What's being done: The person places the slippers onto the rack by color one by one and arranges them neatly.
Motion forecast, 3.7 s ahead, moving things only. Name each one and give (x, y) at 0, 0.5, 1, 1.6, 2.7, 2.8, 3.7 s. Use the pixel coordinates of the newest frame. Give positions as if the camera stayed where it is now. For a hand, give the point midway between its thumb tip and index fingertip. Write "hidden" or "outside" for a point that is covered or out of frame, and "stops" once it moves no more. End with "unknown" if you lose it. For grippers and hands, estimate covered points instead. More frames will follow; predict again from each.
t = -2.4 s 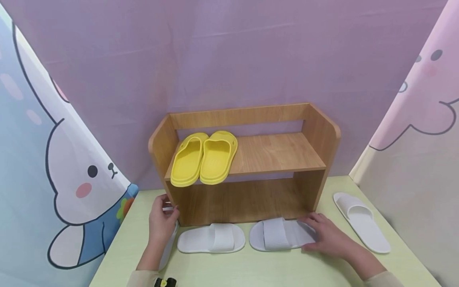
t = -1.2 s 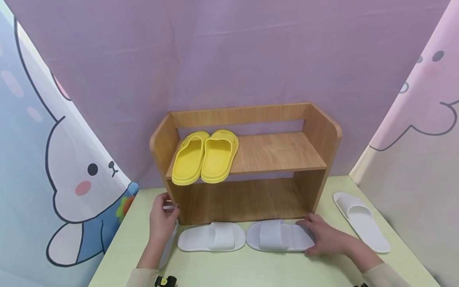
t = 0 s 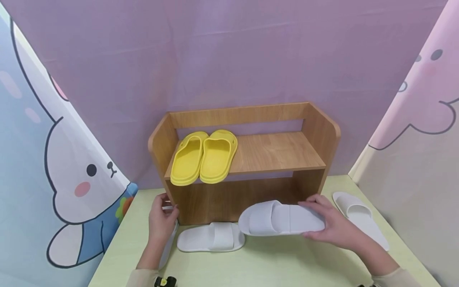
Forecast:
light gray slipper: (283, 219) (284, 212) (289, 202) (291, 189) (293, 157) (294, 155) (297, 148)
right hand: (301, 220) (304, 215) (312, 208) (316, 197) (311, 171) (312, 169) (308, 158)

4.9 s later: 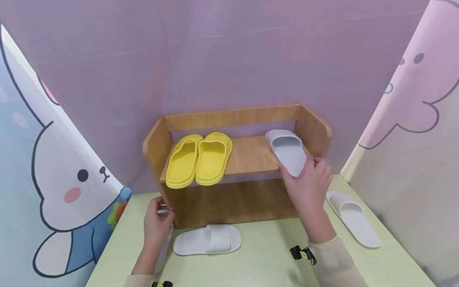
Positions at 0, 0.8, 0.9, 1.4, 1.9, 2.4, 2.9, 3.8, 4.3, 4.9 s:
left hand: (167, 205) (167, 204) (167, 204) (166, 204) (166, 204) (166, 204) (167, 204) (167, 205) (162, 212) (157, 229)
right hand: (293, 162) (292, 163) (293, 163) (319, 173) (323, 183) (315, 186) (311, 189) stops

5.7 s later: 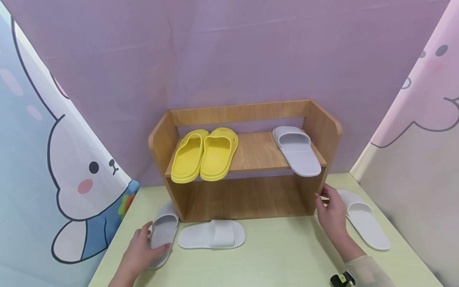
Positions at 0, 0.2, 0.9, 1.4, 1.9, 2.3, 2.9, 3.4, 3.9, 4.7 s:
light gray slipper: (164, 235) (164, 234) (164, 231) (164, 226) (157, 217) (152, 205) (146, 197) (137, 190) (127, 173) (158, 161)
left hand: (159, 234) (159, 237) (160, 243) (156, 241) (149, 229) (145, 220) (138, 214) (129, 210) (121, 198) (151, 187)

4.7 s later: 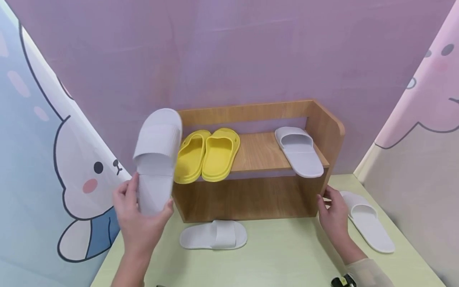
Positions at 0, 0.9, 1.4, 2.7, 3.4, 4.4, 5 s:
light gray slipper: (158, 162) (223, 156) (241, 152) (256, 150) (259, 151) (267, 155) (267, 155)
left hand: (153, 188) (212, 177) (231, 171) (251, 162) (257, 168) (269, 174) (263, 180)

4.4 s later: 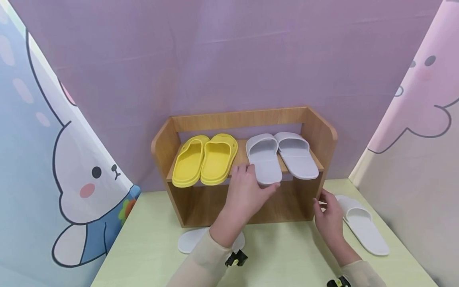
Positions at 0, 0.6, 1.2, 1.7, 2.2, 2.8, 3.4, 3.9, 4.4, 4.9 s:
white slipper: (211, 240) (211, 240) (211, 240) (211, 240) (211, 240) (211, 240) (213, 237) (214, 238) (217, 241) (220, 237)
left hand: (266, 177) (261, 183) (233, 217) (209, 235) (203, 239) (198, 241) (198, 242) (199, 243) (202, 248) (204, 245)

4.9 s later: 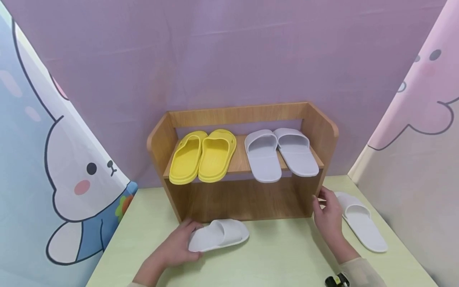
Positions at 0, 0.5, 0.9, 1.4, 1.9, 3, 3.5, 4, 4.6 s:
white slipper: (218, 236) (218, 225) (212, 215) (209, 207) (212, 202) stops
left hand: (202, 242) (202, 234) (199, 225) (198, 219) (203, 213) (203, 209) (203, 212) stops

